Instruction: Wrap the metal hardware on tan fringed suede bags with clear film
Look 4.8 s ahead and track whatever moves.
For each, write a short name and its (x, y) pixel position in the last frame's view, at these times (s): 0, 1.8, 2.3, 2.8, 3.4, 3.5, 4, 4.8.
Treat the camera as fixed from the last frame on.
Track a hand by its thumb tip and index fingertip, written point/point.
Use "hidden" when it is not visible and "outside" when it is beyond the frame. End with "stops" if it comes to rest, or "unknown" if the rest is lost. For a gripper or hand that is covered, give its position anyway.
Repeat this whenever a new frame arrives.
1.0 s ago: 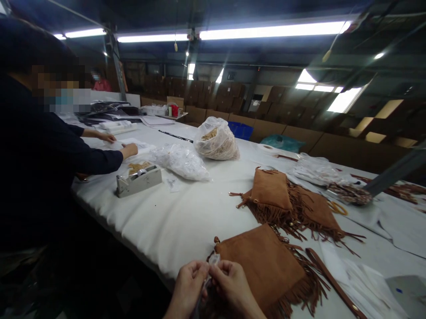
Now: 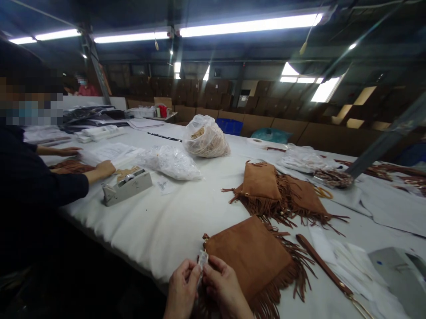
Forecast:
tan fringed suede bag: (250, 261) hidden hidden (259, 270) stops
piece of clear film: (202, 261) hidden hidden hidden (222, 286) stops
piece of clear film: hidden outside outside outside (278, 291) (278, 292) (275, 285) (253, 243)
right hand: (203, 261)/(206, 256) outside outside outside (287, 288)/(277, 289) (286, 288)/(276, 295) (275, 282)/(267, 286) (254, 239)/(252, 246)

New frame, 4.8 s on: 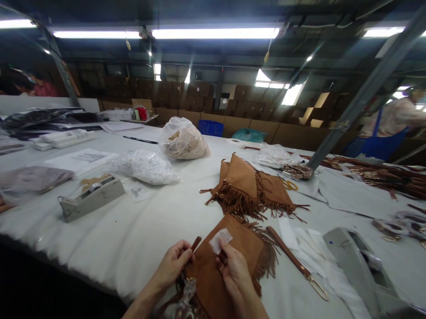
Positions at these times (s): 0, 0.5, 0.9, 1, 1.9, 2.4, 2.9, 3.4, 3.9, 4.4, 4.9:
tan fringed suede bag: (228, 262) (228, 258) (228, 256) (227, 257) (232, 254) (230, 251) (232, 254) (230, 253) (234, 264) stops
piece of clear film: (220, 240) (212, 236) (202, 236) (198, 239) (196, 241) (195, 244) (199, 246) (199, 243) (209, 254) (211, 255) (208, 248)
left hand: (194, 247)/(192, 256) (192, 246)/(191, 259) (190, 244)/(191, 255) (190, 243)/(191, 254) (190, 257)/(188, 239) (191, 251)/(193, 255) (192, 251)/(196, 254) (197, 254)/(201, 254) (201, 269)/(202, 265) (201, 267)/(204, 260) (202, 256)/(205, 257)
right hand: (221, 236)/(220, 243) (211, 232)/(209, 239) (201, 235)/(198, 247) (197, 237)/(195, 248) (195, 241)/(200, 255) (189, 251)/(188, 257) (190, 248)/(194, 257) (192, 246)/(196, 256) (197, 258)/(200, 262) (200, 261)/(202, 262) (202, 259)/(201, 255)

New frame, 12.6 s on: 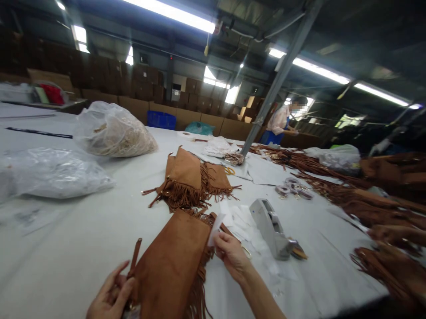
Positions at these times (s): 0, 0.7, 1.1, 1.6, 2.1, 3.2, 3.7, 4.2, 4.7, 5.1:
tan fringed suede bag: (173, 264) (169, 270) (169, 270) (169, 270) (166, 261) (169, 254) (170, 249) (167, 249) (169, 247) (172, 248)
piece of clear film: (216, 229) (195, 280) outside (167, 275) (150, 250) (138, 238) (137, 236) (113, 238) (114, 245) (118, 248)

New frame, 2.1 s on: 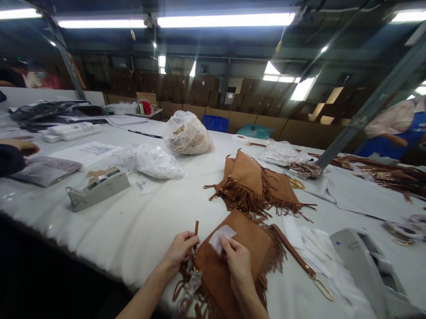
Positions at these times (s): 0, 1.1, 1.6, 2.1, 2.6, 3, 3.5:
tan fringed suede bag: (232, 255) (235, 250) (237, 246) (235, 244) (237, 244) (238, 246) (236, 249)
piece of clear film: (222, 238) (213, 225) (212, 222) (196, 218) (196, 223) (197, 227) (196, 231)
left hand: (201, 237)/(197, 242) (200, 240)/(199, 245) (196, 236)/(196, 228) (194, 226)/(197, 236) (195, 228)/(196, 236) (188, 226)/(193, 224) unknown
right hand: (221, 236)/(217, 241) (211, 226)/(207, 228) (209, 229)/(207, 225) (200, 228)/(197, 229) (200, 229)/(197, 230) (200, 237)/(197, 244) (205, 243)/(202, 249)

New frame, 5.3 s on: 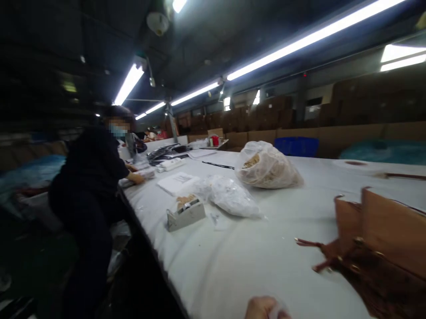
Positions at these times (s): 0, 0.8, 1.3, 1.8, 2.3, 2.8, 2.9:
piece of clear film: (280, 310) outside outside outside outside outside outside
left hand: (289, 318)/outside outside outside outside outside outside outside

